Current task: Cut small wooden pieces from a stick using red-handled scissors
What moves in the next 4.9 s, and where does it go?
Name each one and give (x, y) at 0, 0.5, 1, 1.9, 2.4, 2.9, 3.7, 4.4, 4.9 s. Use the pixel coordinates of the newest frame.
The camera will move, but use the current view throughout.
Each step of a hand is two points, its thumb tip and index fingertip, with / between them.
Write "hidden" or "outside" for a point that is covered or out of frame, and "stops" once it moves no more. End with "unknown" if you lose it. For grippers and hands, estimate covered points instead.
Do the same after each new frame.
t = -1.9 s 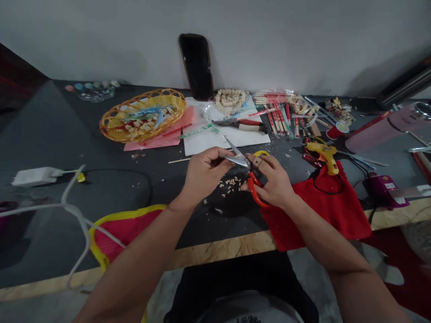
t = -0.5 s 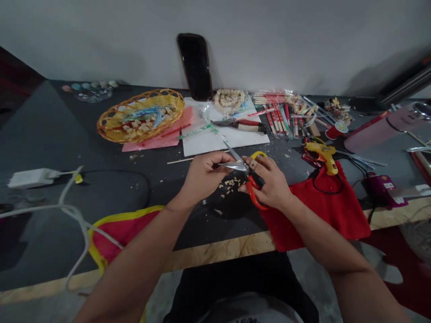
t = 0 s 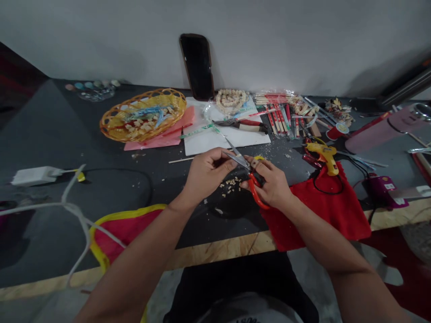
left hand: (238, 161)/(238, 161) (236, 165)/(239, 167) (237, 163)/(240, 162) (237, 160)/(236, 164) (238, 166)/(240, 166) (240, 163)/(241, 164) (238, 167)/(241, 169) stops

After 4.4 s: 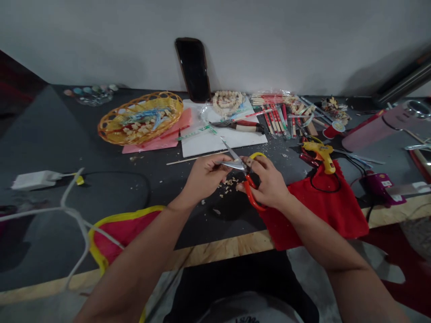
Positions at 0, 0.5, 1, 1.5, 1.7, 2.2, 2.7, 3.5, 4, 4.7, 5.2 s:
scissors with red and yellow handles: (247, 171) (247, 175) (246, 170) (247, 169) (247, 169) (247, 174) (247, 175) (267, 159) stops
short thin wooden stick: (223, 165) (223, 164) (224, 162) (222, 164) (221, 164) (223, 165) (225, 164) (226, 154) (241, 171) (237, 166) (231, 159)
left hand: (233, 167)/(236, 171) (234, 166)/(238, 170) (235, 163)/(233, 160) (232, 166)/(233, 163) (232, 167)/(235, 162) (232, 169)/(237, 167) (234, 166)/(239, 168) (228, 156)/(230, 156) (240, 169)/(243, 170) (237, 166)/(239, 165) (230, 160)/(233, 159)
right hand: (237, 186)/(240, 159) (237, 185)/(240, 161) (238, 183)/(241, 157) (237, 184)/(241, 156) (238, 185)/(240, 156) (238, 187)/(239, 161) (237, 187)/(238, 162) (262, 169)/(268, 146) (253, 166)/(251, 177) (244, 178)/(244, 180) (247, 176)/(244, 179)

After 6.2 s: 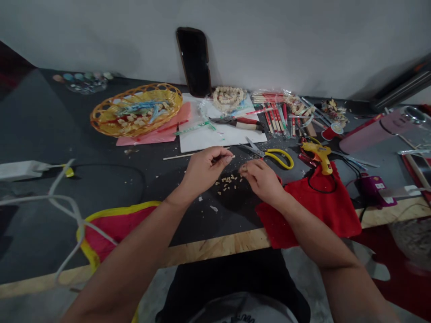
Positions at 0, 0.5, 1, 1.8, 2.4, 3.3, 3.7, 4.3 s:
scissors with red and yellow handles: (264, 155) (264, 155) (264, 155) (264, 155) (264, 155) (264, 158) (259, 161) (247, 168)
short thin wooden stick: (231, 156) (242, 169) (243, 168) (241, 169) (234, 162) (230, 154) (224, 148) (222, 153)
left hand: (231, 158)/(233, 158) (241, 169)/(242, 169) (241, 170)/(241, 172) (240, 171)/(240, 173) (233, 162)/(233, 164) (230, 157)/(230, 157) (227, 149)/(226, 150) (233, 156)/(231, 153)
right hand: (243, 172)/(239, 176) (247, 170)/(249, 168) (246, 171)/(245, 167) (246, 171)/(243, 172) (244, 175)/(240, 179) (267, 166)/(267, 155) unknown

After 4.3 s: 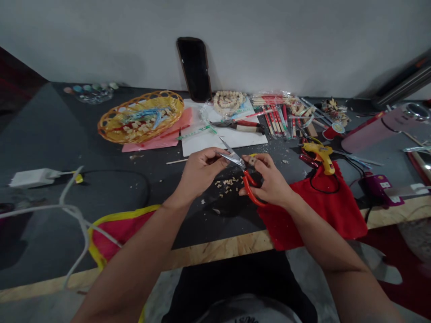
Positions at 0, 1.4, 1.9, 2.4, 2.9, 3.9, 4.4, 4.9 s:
short thin wooden stick: (223, 156) (222, 156) (223, 160) (221, 157) (220, 167) (222, 164) stops
left hand: (234, 159)/(232, 156) (232, 157)/(231, 159) (235, 163)/(231, 162) (231, 162)/(230, 161) (234, 174)/(230, 170) (235, 172)/(233, 170) (237, 169)/(236, 168) (236, 166)/(234, 163)
right hand: (239, 192)/(242, 157) (240, 183)/(242, 159) (239, 186)/(242, 156) (239, 184)/(241, 160) (237, 191)/(238, 163) (236, 190)/(239, 160) stops

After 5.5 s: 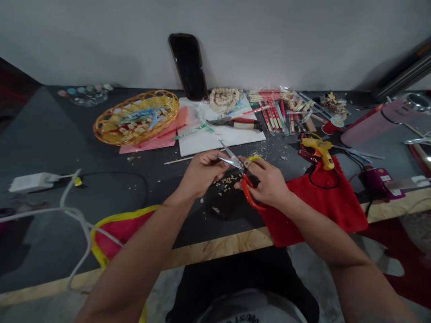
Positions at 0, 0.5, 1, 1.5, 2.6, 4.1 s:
scissors with red and yellow handles: (245, 172) (246, 170) (245, 173) (245, 171) (244, 172) (257, 158)
short thin wooden stick: (221, 159) (219, 162) (220, 160) (220, 162) (219, 163) (219, 149)
left hand: (234, 165)/(231, 163) (233, 168)/(232, 166) (234, 166)/(231, 165) (231, 168)/(230, 166) (234, 169)/(230, 171) (218, 152)/(220, 155)
right hand: (236, 185)/(237, 159) (235, 186)/(238, 157) (236, 184)/(237, 158) (234, 186)/(237, 158) (233, 187)/(236, 159) (259, 167)/(257, 156)

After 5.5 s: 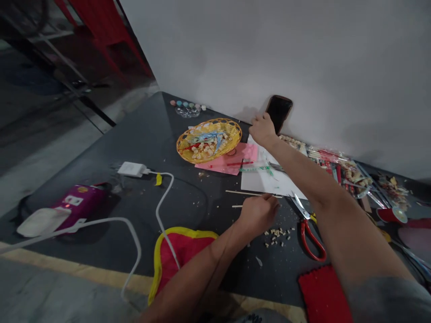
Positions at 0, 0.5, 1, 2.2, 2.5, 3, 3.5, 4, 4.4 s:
scissors with red and yellow handles: (307, 222) (307, 222) (307, 222) (307, 222) (307, 222) (307, 222) (313, 222) (337, 219) (322, 215)
short thin wooden stick: (275, 197) (275, 198) (278, 197) (291, 215) (294, 217) (296, 218) (291, 207) (289, 202) (277, 217)
left hand: (277, 206)/(274, 209) (278, 208)/(275, 211) (274, 202)/(275, 201) (290, 216)/(291, 209) (289, 214)/(289, 216) (290, 216)/(290, 218) (291, 209)/(290, 209) (290, 205)/(286, 200) (279, 216)/(277, 218)
right hand: (249, 127)/(253, 134) (243, 129)/(247, 135) (286, 171)/(284, 174) (302, 219)/(297, 220) (305, 222)/(299, 223) (312, 221)/(303, 227) (311, 232)/(311, 217) (328, 228)/(339, 208) (310, 221)/(325, 202)

